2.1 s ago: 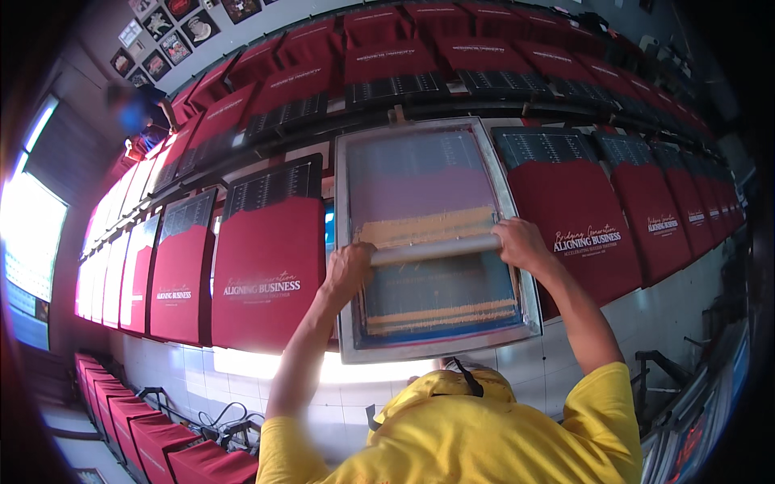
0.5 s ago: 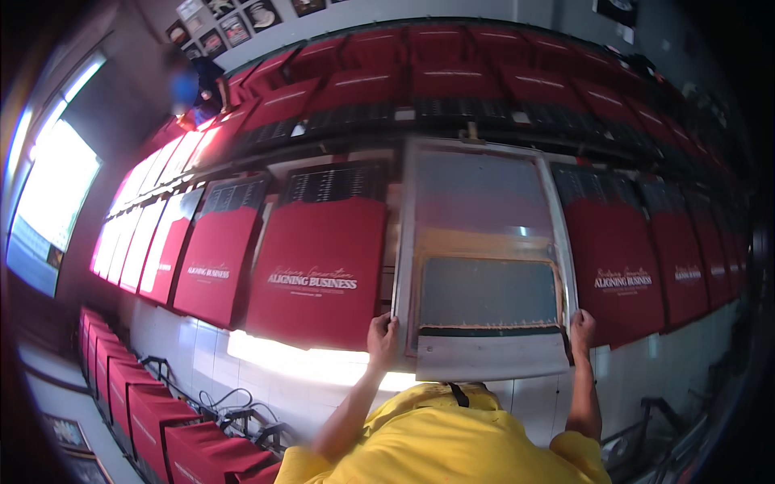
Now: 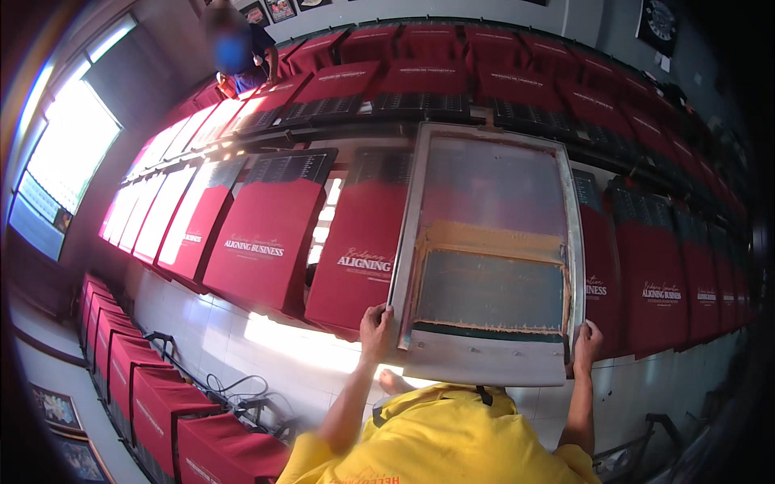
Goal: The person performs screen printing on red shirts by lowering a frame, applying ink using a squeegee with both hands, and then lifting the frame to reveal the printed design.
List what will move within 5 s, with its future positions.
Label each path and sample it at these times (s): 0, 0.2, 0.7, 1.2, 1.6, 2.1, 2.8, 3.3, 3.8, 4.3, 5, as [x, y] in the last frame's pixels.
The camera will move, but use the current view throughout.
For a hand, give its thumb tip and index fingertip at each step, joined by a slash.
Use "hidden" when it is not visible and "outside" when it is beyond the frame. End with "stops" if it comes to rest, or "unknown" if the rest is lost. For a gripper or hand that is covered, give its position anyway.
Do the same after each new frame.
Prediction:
screen printing frame: [494, 242] [436, 242] [409, 234] stops
squeegee: [487, 357] [487, 357] [487, 357] [487, 357] [487, 357] [384, 333] [396, 269] [398, 252] [402, 243] [398, 292] [390, 308]
left hand: [387, 309]/[387, 308] [329, 301]/[332, 303] [309, 280]/[310, 293] [307, 284]/[314, 291] [308, 288]/[314, 291] [316, 342]/[322, 353] [371, 348]/[382, 361] [370, 351]/[372, 363] [372, 351]/[373, 361] [373, 352]/[375, 361] [334, 298]/[341, 291]
right hand: [585, 324]/[585, 320] [536, 325]/[537, 321] [502, 310]/[506, 307] [499, 312]/[503, 307] [496, 310]/[498, 306] [406, 360]/[397, 330] [418, 284]/[414, 270] [419, 262]/[416, 254] [422, 255]/[423, 242] [421, 308]/[421, 291] [457, 328]/[452, 316]

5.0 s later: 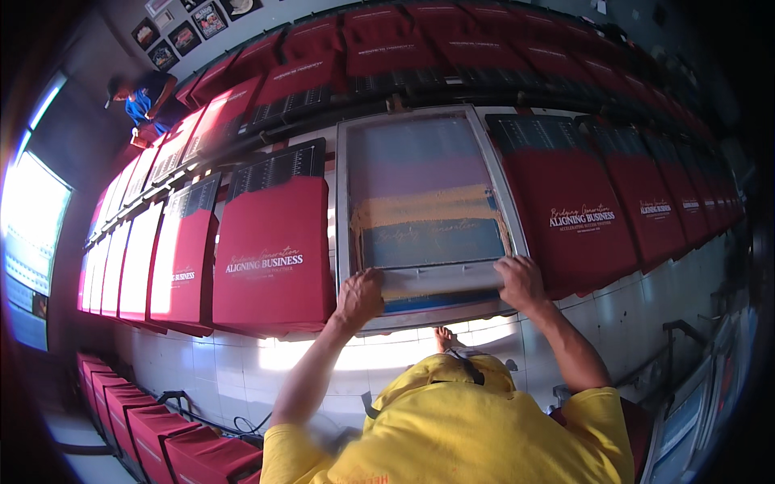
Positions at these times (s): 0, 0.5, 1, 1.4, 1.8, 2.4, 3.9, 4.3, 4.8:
screen printing frame: [424, 212] [424, 212] [424, 212] [424, 212] [424, 212] [423, 215] [287, 240] [289, 231] [283, 232]
squeegee: [438, 281] [437, 307] [422, 230] [430, 277] [434, 304] [389, 310] stops
left hand: [374, 291]/[379, 281] [369, 320]/[378, 303] [360, 238]/[366, 227] [362, 296]/[368, 278] [371, 331]/[377, 306] [335, 292]/[336, 297] [214, 303]/[222, 310] [217, 291]/[225, 294] [211, 294]/[219, 300]
right hand: [507, 279]/[499, 270] [505, 302]/[500, 291] [487, 219]/[481, 213] [501, 270]/[495, 262] [487, 319]/[490, 291] [521, 256]/[524, 250] [382, 281]/[386, 287] [377, 266]/[387, 269] [372, 271]/[377, 280]

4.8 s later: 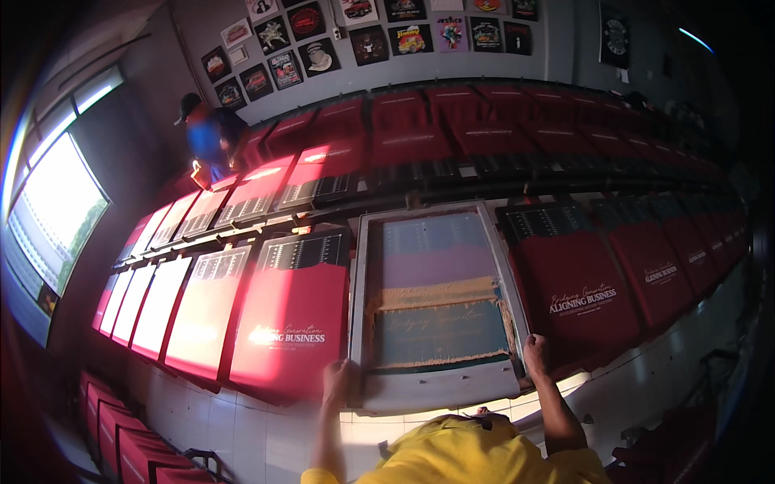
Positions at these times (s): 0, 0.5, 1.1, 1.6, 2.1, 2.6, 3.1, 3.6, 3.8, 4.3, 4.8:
squeegee: [442, 386] [442, 386] [443, 380] [441, 319] [441, 319] [443, 313] [450, 311] [447, 373] [447, 363] [449, 382] [449, 378]
left hand: [347, 360]/[354, 368] [347, 361]/[348, 366] [439, 411]/[451, 413] [436, 411]/[443, 420] [435, 412]/[439, 422] [430, 416]/[434, 425] [431, 411]/[433, 420] [437, 414]/[436, 425] [434, 408]/[434, 417] stops
right hand: [529, 335]/[528, 343] [525, 339]/[526, 341] [467, 384]/[459, 373] [461, 327]/[457, 316] [462, 323]/[457, 311] [459, 314]/[459, 308] [467, 315]/[468, 309] [466, 378]/[465, 368] [471, 369]/[467, 355] [475, 384]/[468, 374] [473, 379]/[468, 370]

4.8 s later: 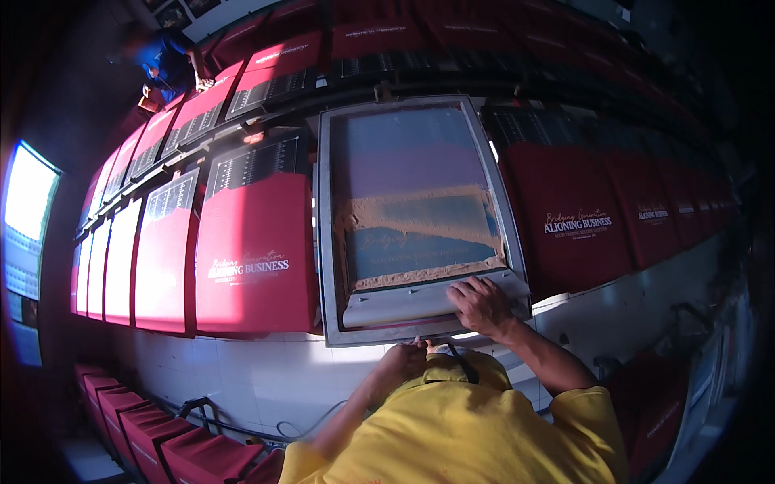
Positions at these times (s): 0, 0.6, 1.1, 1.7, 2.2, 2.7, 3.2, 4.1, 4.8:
screen printing frame: [415, 212] [415, 212] [415, 212] [415, 212] [415, 212] [415, 212] [413, 211] [385, 207] [267, 234]
squeegee: [432, 300] [425, 295] [432, 301] [419, 246] [424, 270] [429, 307] [272, 330] stops
left hand: [420, 338]/[420, 348] [373, 327]/[377, 305] [362, 320]/[368, 300] [352, 261]/[358, 242] [354, 290]/[357, 270] [364, 337]/[369, 313] [324, 295]/[321, 298] [288, 293]/[297, 297] [202, 303]/[210, 309]
right hand: [461, 304]/[455, 294] [459, 299]/[450, 284] [505, 301]/[499, 290] [488, 234]/[483, 229] [501, 266]/[494, 257] [482, 328]/[489, 294] [522, 261]/[523, 253] [515, 265]/[515, 261] [377, 289]/[383, 283]

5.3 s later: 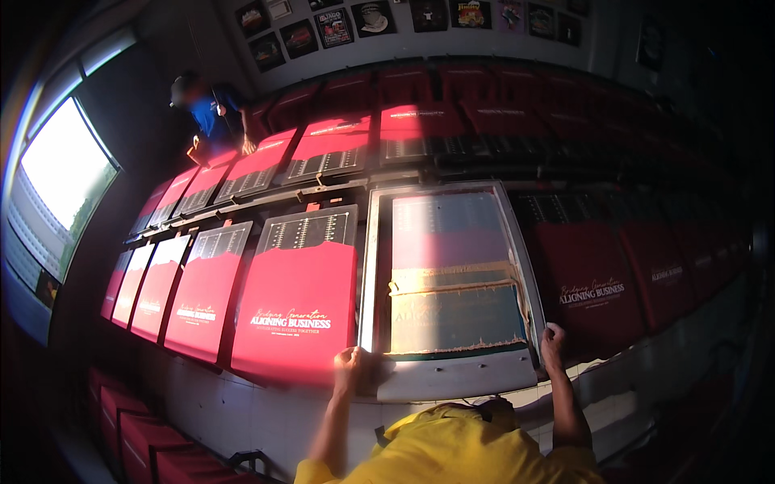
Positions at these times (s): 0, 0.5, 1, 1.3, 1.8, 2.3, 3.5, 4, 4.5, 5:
squeegee: [457, 374] [457, 374] [453, 374] [457, 367] [452, 308] [450, 303] [455, 357] [454, 355] [449, 340] [450, 310]
left hand: [354, 347]/[358, 351] [361, 351]/[357, 350] [412, 416]/[415, 420] [444, 404]/[450, 410] [444, 397]/[454, 407] [444, 399]/[452, 408] [413, 384]/[415, 359] [389, 361]/[398, 351] [389, 347]/[398, 331] [387, 316]/[394, 312]
right hand: [544, 329]/[547, 324] [540, 331]/[543, 325] [479, 391]/[477, 365] [477, 378]/[469, 360] [471, 318]/[466, 302] [469, 311]/[467, 295] [477, 366]/[476, 350] [513, 360]/[513, 352] [509, 332]/[507, 328] [509, 317]/[511, 309]

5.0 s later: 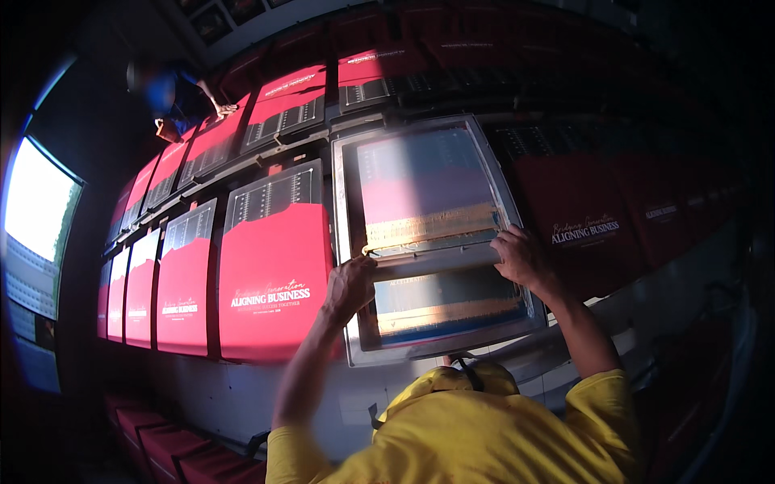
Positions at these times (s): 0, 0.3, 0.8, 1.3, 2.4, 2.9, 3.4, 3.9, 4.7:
screen printing frame: [430, 231] [430, 231] [430, 231] [430, 231] [306, 259] [281, 261] [278, 262] [275, 264] [260, 272]
squeegee: [432, 260] [450, 325] [450, 328] [420, 331] [420, 331] [420, 331] [420, 331] [420, 331] [276, 352]
left hand: [365, 276]/[372, 271] [381, 345]/[388, 326] [388, 353]/[389, 330] [341, 321]/[348, 326] [239, 335]/[247, 339] [221, 321]/[227, 322] [223, 328]/[228, 329] [221, 328]/[223, 328] [274, 379]/[289, 386]
right hand: [498, 262]/[499, 253] [507, 320]/[505, 309] [498, 327]/[508, 305] [531, 272]/[530, 270] [435, 309]/[437, 316] [391, 308]/[398, 311] [393, 311]/[400, 311] [382, 310]/[386, 307] [295, 358]/[285, 346]

